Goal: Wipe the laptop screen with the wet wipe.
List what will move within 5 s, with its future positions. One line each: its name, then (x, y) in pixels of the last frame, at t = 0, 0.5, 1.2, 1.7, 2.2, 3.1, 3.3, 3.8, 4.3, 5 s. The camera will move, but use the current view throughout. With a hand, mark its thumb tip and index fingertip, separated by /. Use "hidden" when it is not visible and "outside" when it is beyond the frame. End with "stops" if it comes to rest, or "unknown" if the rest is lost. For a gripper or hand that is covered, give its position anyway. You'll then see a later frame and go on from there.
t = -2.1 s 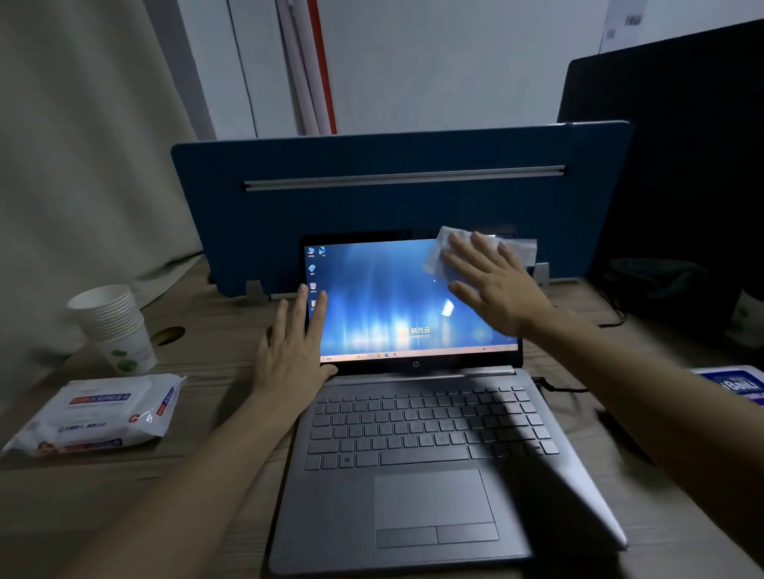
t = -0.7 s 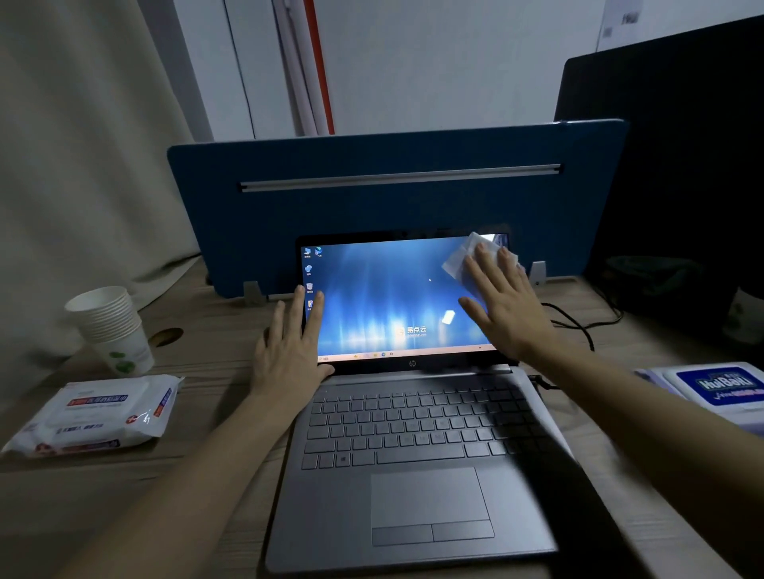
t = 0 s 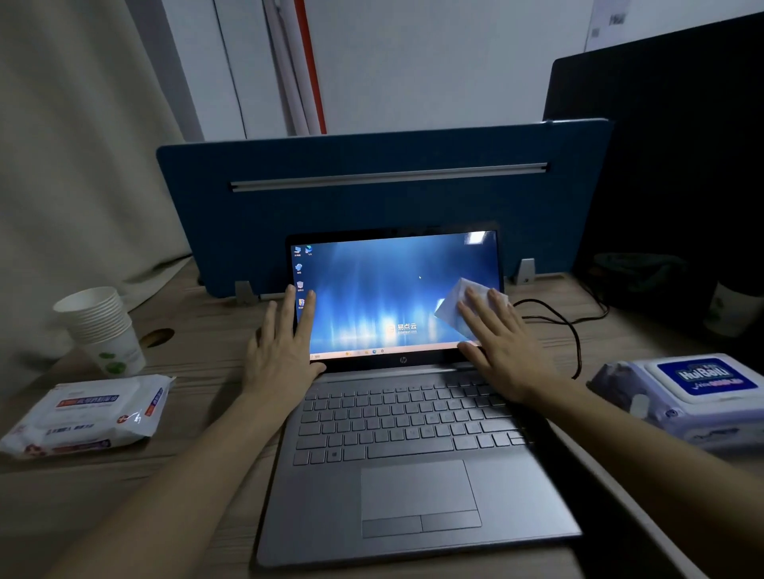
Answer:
white wet wipe: (464, 306) (474, 328) (473, 314) (478, 307) (482, 291) (483, 233) (481, 231) (476, 239) (463, 240) (423, 242)
left hand: (329, 367)/(309, 290) (329, 368)/(309, 290) (332, 369)/(311, 290) (333, 367)/(312, 290) (331, 360)/(303, 290) (328, 347)/(293, 284) (327, 345)/(289, 284) (324, 332)/(290, 279) (306, 310)/(283, 281) (299, 295)/(300, 287)
right hand: (462, 343)/(464, 303) (475, 357)/(467, 328) (471, 339)/(465, 320) (467, 338)/(473, 302) (467, 324)/(481, 282) (466, 267)/(487, 229) (464, 265)/(485, 227) (449, 267)/(463, 227) (435, 265)/(449, 227) (385, 271)/(397, 228)

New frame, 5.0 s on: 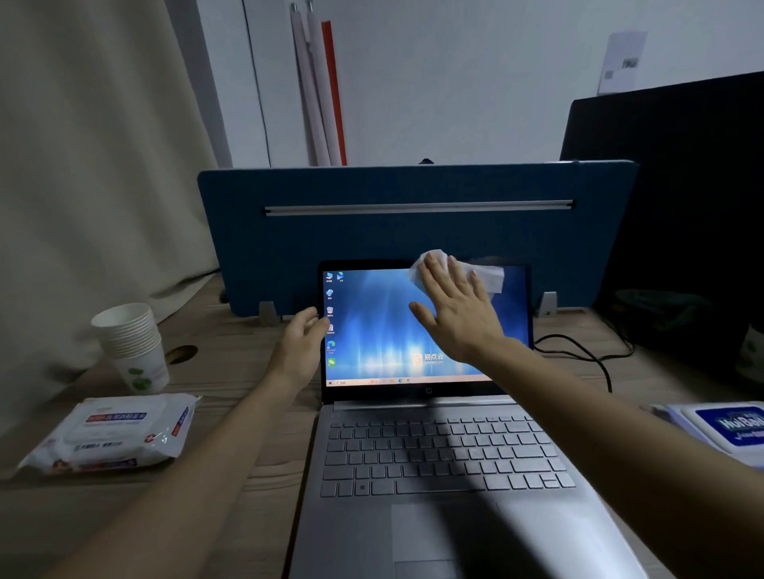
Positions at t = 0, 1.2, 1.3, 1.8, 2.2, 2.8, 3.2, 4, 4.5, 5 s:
white wet wipe: (454, 273) (418, 268) (407, 269) (380, 268) (360, 276) (360, 325) (361, 351) (384, 384) (416, 386) (447, 388)
left hand: (328, 320)/(328, 312) (305, 306)/(320, 305) (305, 304)/(320, 306) (295, 301)/(321, 308) (285, 300)/(318, 310) (288, 313)/(314, 324) (289, 325)/(313, 336) (311, 348)/(328, 351) (344, 377)/(346, 362) (363, 406)/(364, 380)
right hand: (415, 301)/(427, 259) (379, 299)/(392, 256) (364, 299)/(377, 256) (337, 307)/(347, 262) (322, 323)/(326, 279) (330, 376)/(324, 332) (331, 400)/(324, 365) (361, 417)/(354, 411) (396, 411)/(383, 406) (428, 409)/(412, 406)

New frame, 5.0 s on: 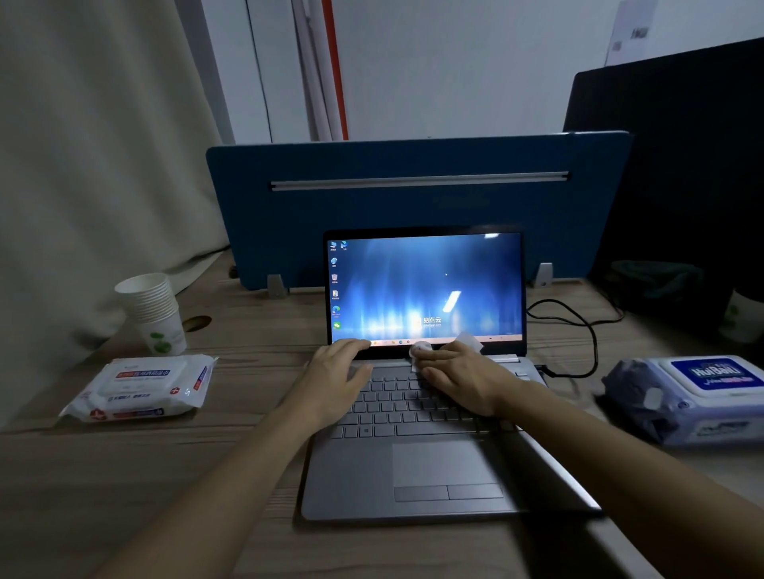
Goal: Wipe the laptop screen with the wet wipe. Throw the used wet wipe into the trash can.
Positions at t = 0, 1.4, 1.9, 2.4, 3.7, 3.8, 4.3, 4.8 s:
white wet wipe: (444, 347) (510, 353) (517, 351) (512, 345) (483, 390) (481, 388) (472, 384) (498, 372)
left hand: (367, 363)/(367, 341) (400, 381)/(400, 356) (401, 379)/(399, 357) (401, 379)/(399, 355) (476, 351)/(470, 348) (475, 356)/(469, 348) (465, 364)/(461, 356) (449, 372)/(454, 363)
right hand: (426, 365)/(412, 364) (488, 364)/(480, 378) (510, 361)/(508, 373) (508, 359)/(510, 374) (489, 358)/(482, 360) (485, 356)/(484, 360) (481, 365)/(479, 344) (513, 364)/(506, 357)

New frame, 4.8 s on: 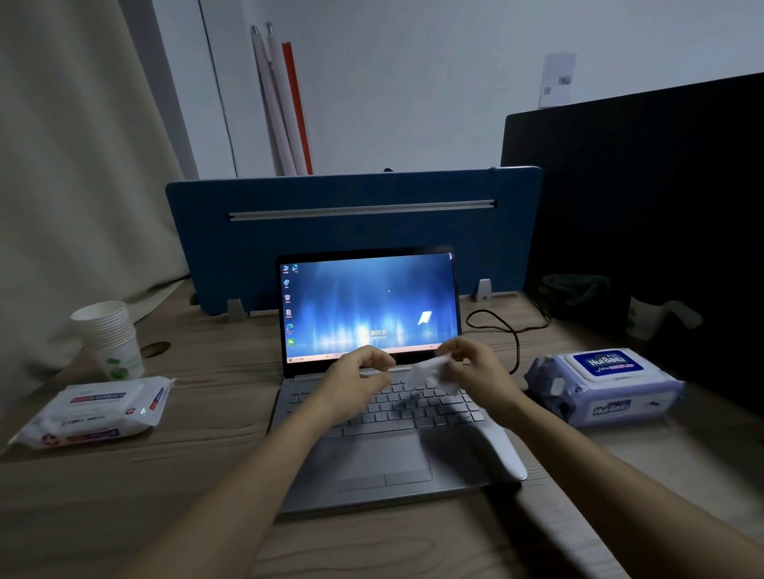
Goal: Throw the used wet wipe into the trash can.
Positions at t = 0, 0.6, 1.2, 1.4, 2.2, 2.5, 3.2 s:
white wet wipe: (432, 374) (446, 363) (429, 363) (445, 361) (444, 360) (476, 373) (639, 452)
left hand: (388, 375)/(392, 367) (351, 388)/(358, 378) (347, 387)/(355, 376) (346, 386)/(353, 377) (383, 375)/(394, 360) (429, 381)/(435, 366) (598, 449)/(594, 434)
right hand: (445, 365)/(438, 360) (455, 363)/(453, 355) (443, 361)/(434, 362) (459, 361)/(451, 360) (458, 360)/(449, 358) (489, 376)/(483, 365) (656, 452)/(660, 436)

